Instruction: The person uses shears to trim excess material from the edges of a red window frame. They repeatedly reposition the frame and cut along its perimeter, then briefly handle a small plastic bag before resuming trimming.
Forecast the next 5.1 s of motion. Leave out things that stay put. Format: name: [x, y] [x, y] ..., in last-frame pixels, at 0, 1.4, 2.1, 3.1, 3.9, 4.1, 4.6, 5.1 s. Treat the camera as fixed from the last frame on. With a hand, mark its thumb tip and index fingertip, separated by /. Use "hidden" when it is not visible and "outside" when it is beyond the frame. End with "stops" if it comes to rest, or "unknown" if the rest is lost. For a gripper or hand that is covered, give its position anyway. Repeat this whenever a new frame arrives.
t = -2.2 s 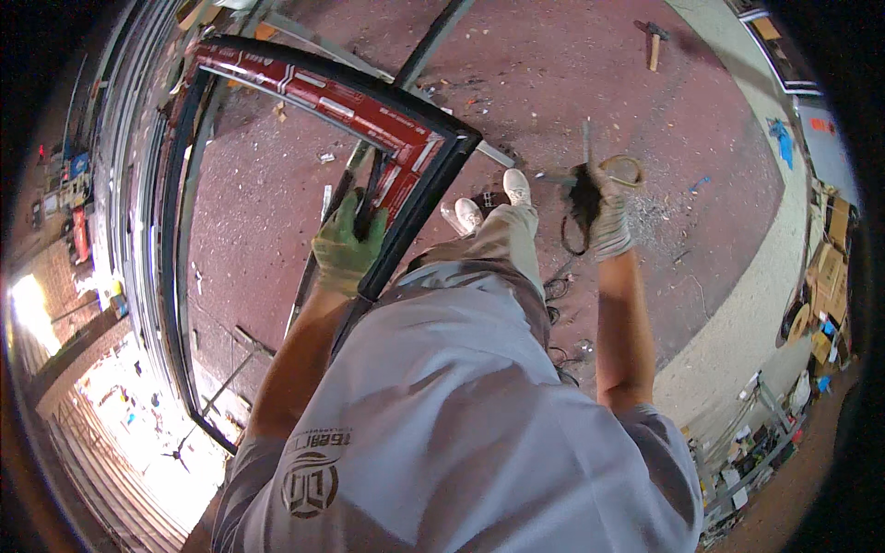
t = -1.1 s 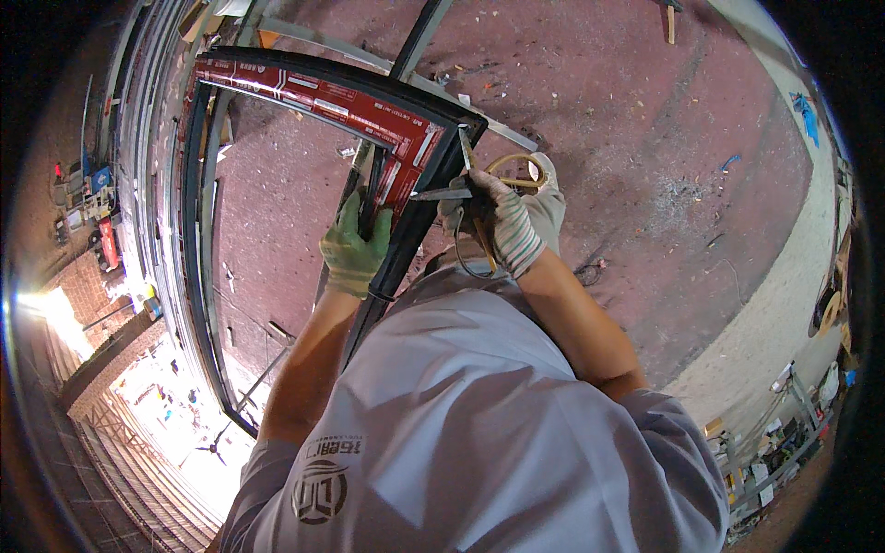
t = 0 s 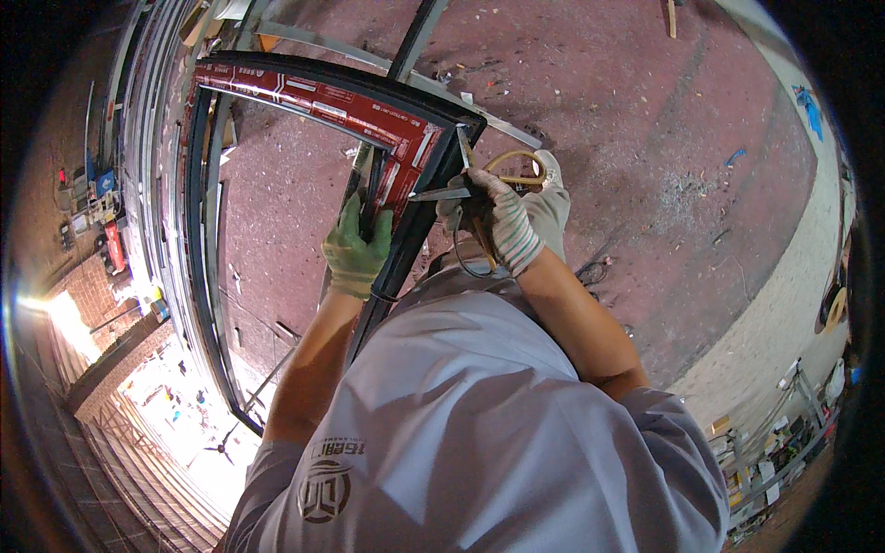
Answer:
large metal shears with loop handles: [472, 191] [601, 149] [694, 242] [732, 160] [635, 51] [596, 74] [570, 210] [575, 312]
long black rubber seal strip: [371, 202] [365, 194] [365, 192] [368, 197] [552, 123] [544, 133] [529, 279] [565, 375]
left hand: [385, 211]/[360, 192] [383, 209]/[361, 190] [381, 205]/[356, 188] [379, 201]/[360, 195] [581, 148]/[569, 129] [596, 164]/[586, 150] [585, 290]/[577, 268] [606, 369]/[598, 354]
right hand: [474, 170]/[455, 181] [614, 144]/[599, 150] [699, 228]/[690, 232] [734, 149]/[722, 151] [656, 26]/[598, 25] [617, 46]/[555, 57] [607, 207]/[590, 193] [592, 311]/[566, 292]

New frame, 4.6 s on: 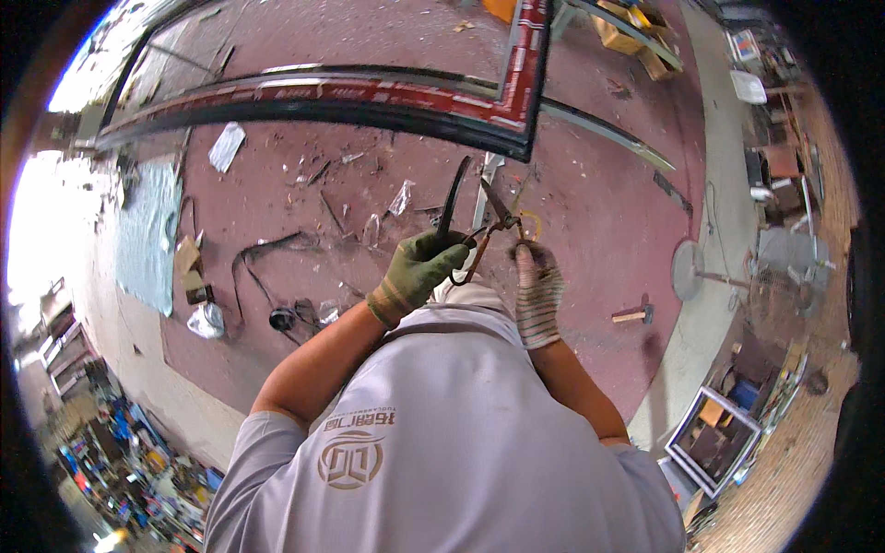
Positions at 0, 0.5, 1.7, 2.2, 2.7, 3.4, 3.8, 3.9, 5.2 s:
large metal shears with loop handles: [507, 223] [425, 264] [530, 295] [487, 258] [403, 196] [403, 228] [401, 221] stops
long black rubber seal strip: [449, 210] [372, 283] [405, 296] [376, 316] [371, 304] [339, 276] [343, 285] stops
left hand: [462, 253]/[469, 244] [398, 314]/[403, 301] [407, 300]/[423, 297] [382, 328]/[396, 319] [341, 301]/[348, 289] [290, 294]/[295, 281] [288, 307]/[290, 299] [286, 315]/[286, 310] [283, 315]/[285, 306]
right hand: [518, 249]/[515, 239] [421, 285]/[423, 258] [517, 309]/[511, 296] [483, 251]/[477, 257] [406, 210]/[404, 196] [405, 245]/[410, 227] [407, 236]/[410, 215] [398, 233]/[400, 211] [404, 230]/[406, 209]

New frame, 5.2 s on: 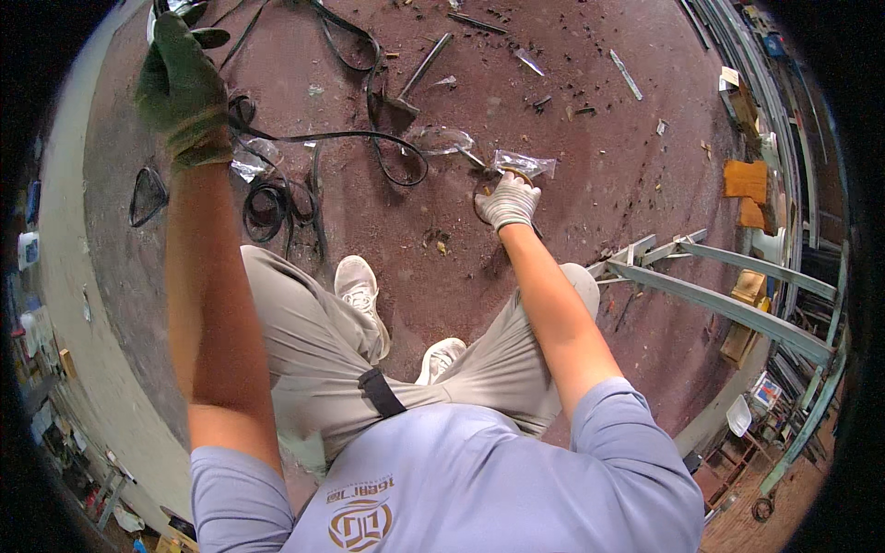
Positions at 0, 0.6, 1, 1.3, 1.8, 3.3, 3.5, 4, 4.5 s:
large metal shears with loop handles: [489, 173] [527, 192] [529, 154] [534, 127] [548, 176] [435, 97] [438, 104] [489, 131] [504, 152]
long black rubber seal strip: [329, 134] [343, 129] [350, 124] [368, 124] [382, 126] [427, 172] [430, 171] [436, 179] hidden
small clear plastic bag: [526, 165] [527, 164] [515, 145] [515, 145] [515, 145] [507, 155] [505, 157] [538, 106] [546, 89]
left hand: [169, 26]/[202, 23] [157, 29]/[185, 17] [293, 11]/outside [385, 18]/[391, 21] [384, 12]/[393, 18] [452, 93]/[445, 103] [454, 106]/[444, 119] [498, 133]/[490, 146] [510, 158]/[509, 164]
right hand: [478, 194]/[511, 179] [507, 208]/[533, 200] [512, 171]/[549, 169] [510, 146]/[542, 140] [533, 179]/[561, 187] [531, 180]/[543, 176] [516, 181]/[523, 177] [548, 141]/[541, 138] [571, 160]/[550, 127]

